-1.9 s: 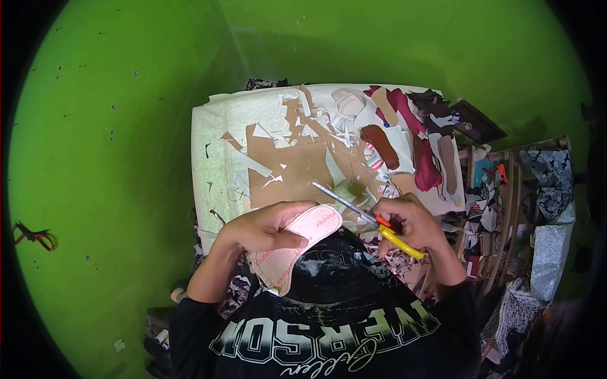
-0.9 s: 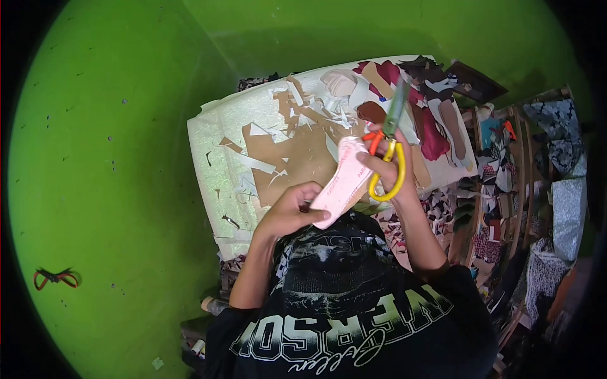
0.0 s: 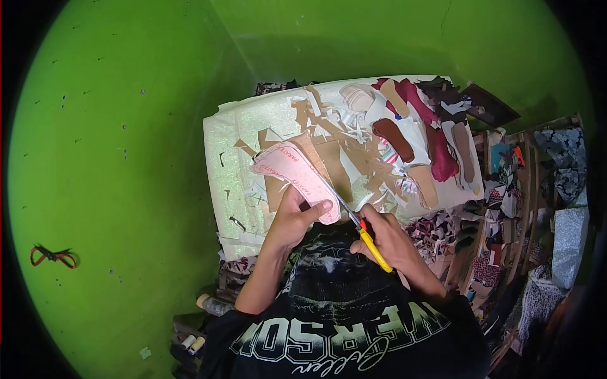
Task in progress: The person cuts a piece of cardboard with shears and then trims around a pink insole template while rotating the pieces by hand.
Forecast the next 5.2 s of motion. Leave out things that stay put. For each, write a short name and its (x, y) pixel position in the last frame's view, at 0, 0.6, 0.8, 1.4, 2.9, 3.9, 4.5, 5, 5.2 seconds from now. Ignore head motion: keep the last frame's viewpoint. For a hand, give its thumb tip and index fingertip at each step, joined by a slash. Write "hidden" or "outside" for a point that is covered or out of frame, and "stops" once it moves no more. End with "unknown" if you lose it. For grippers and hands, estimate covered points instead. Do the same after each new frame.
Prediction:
shears with yellow and orange handles: (358, 224) (357, 221) (358, 218) (360, 209) (355, 214) (369, 223) stops
pink insole template with cardboard backing: (302, 178) (319, 189) (326, 192) (337, 197) (331, 218) (315, 236) (313, 236) (309, 235) (308, 235)
left hand: (329, 202)/(320, 176) (337, 219)/(338, 193) (341, 222)/(344, 196) (353, 228)/(359, 208) (324, 183)/(328, 183) (343, 218)/(343, 212) (341, 215)/(341, 212) (340, 220)/(343, 214) (340, 220)/(342, 215)
right hand: (346, 250)/(366, 221) (343, 249)/(367, 219) (343, 248)/(367, 215) (345, 243)/(368, 206) (333, 260)/(356, 216) (357, 263)/(376, 221) (355, 271)/(367, 221) (358, 269)/(370, 220) (358, 264)/(373, 221)

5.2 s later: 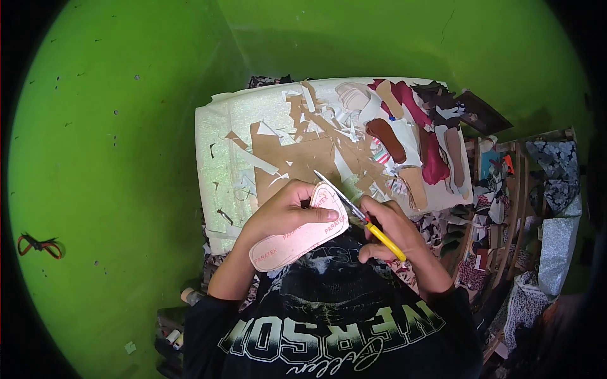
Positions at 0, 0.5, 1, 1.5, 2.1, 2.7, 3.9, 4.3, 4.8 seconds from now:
shears with yellow and orange handles: (363, 218) (366, 192) (370, 196) (340, 206) (347, 205) (357, 210) (359, 216) (358, 216) (351, 213)
pink insole template with cardboard backing: (303, 230) (324, 210) (286, 136) (280, 157) (283, 169) (289, 166) (299, 159) (299, 160) (310, 171)
left hand: (336, 217)/(338, 211) (331, 186)/(331, 181) (277, 162)/(278, 159) (307, 176)/(297, 161) (313, 182)/(293, 162) (315, 185)/(294, 158) (317, 191)/(299, 147) (318, 192)/(302, 147) (325, 204)/(302, 152)
right hand: (352, 262)/(368, 219) (347, 224)/(354, 182) (352, 216)/(359, 196) (321, 239)/(342, 215) (343, 234)/(349, 213) (346, 250)/(357, 209) (351, 263)/(358, 218) (349, 261)/(360, 220) (338, 259)/(353, 216)

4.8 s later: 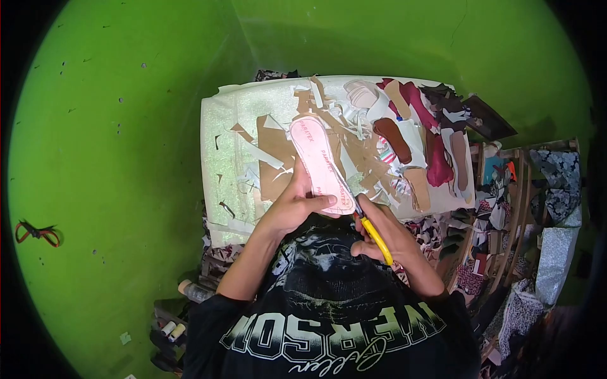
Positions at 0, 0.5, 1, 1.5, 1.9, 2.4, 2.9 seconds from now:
shears with yellow and orange handles: (358, 210) (352, 214) (375, 192) (357, 207) (377, 213) (381, 226) (382, 233)
pink insole template with cardboard backing: (320, 166) (321, 173) (324, 179) (316, 194) (315, 225) (318, 238) (310, 245)
left hand: (333, 200)/(312, 147) (335, 209)/(319, 155) (336, 204)/(316, 158) (313, 161)/(320, 159) (339, 201)/(346, 201) (340, 219)/(349, 221) (339, 231)/(344, 234)
right hand: (344, 257)/(360, 214) (329, 248)/(350, 210) (347, 208)/(357, 192) (331, 227)/(342, 209) (365, 262)/(383, 202) (376, 280)/(389, 220) (380, 287)/(386, 222)

